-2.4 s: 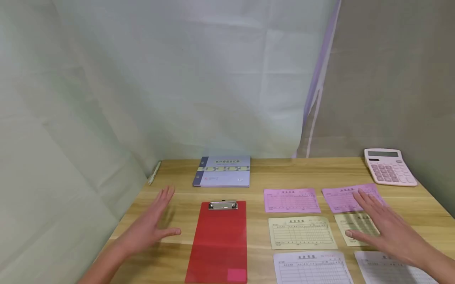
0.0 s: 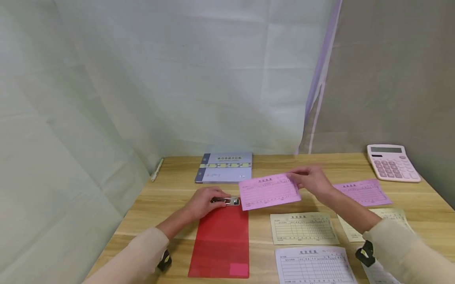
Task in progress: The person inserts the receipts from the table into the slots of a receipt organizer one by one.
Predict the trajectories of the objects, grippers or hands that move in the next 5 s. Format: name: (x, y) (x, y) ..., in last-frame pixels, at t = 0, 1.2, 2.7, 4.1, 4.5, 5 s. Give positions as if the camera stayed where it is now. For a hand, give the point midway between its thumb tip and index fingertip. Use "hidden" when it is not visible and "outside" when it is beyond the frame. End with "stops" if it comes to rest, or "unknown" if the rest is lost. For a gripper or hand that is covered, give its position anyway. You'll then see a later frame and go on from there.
pink receipt: (269, 192) (237, 222) (225, 222) (224, 213) stops
right hand: (280, 176) (245, 203) (235, 204) stops

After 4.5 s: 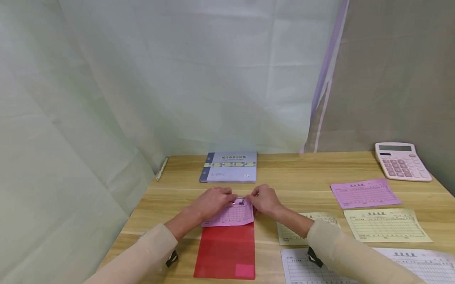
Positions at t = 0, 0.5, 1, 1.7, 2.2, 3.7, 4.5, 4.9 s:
yellow receipt: (306, 226) (306, 226) (306, 226) (306, 226) (306, 226) (314, 223) (308, 219) (282, 215)
right hand: (239, 201) (240, 201) (241, 201) (257, 189) (295, 191) (318, 210) (310, 197) (285, 193)

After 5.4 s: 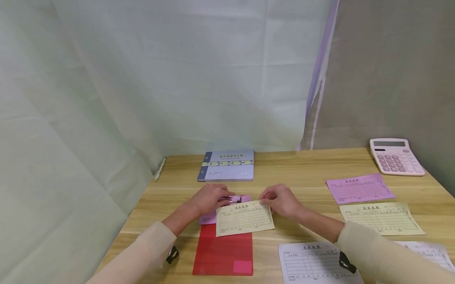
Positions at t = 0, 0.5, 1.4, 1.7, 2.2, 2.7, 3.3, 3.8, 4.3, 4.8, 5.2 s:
yellow receipt: (245, 218) (238, 219) (229, 218) (227, 212) (227, 211) (227, 211) (227, 211) (226, 211) (225, 211) (220, 207) (220, 207)
right hand: (253, 203) (246, 202) (237, 202) (237, 201) (238, 200) (239, 200) (239, 197) (239, 201) (242, 198) (276, 192) (314, 224)

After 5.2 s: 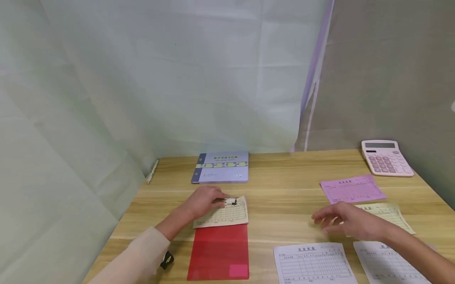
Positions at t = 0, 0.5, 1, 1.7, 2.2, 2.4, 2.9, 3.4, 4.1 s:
white receipt: (314, 264) (313, 265) (309, 254) (305, 238) (280, 217) (263, 218) (226, 226) (222, 222) (223, 215)
right hand: (310, 226) (321, 246) (318, 233) (316, 220) (293, 201) (274, 202) (238, 207) (234, 207) (234, 205)

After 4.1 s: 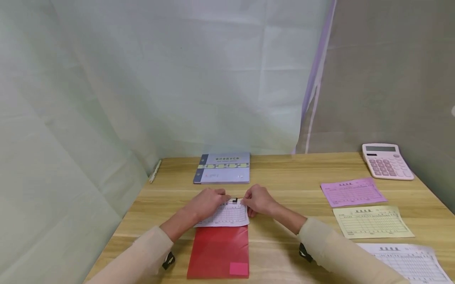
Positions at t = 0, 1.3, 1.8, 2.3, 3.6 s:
right hand: (235, 205) (235, 204) (236, 204) (237, 202) (272, 172)

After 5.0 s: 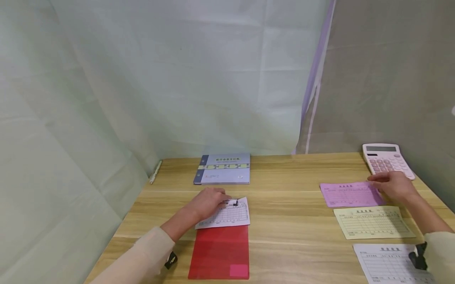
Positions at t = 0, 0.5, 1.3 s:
pink receipt: (350, 191) (347, 190) (333, 183)

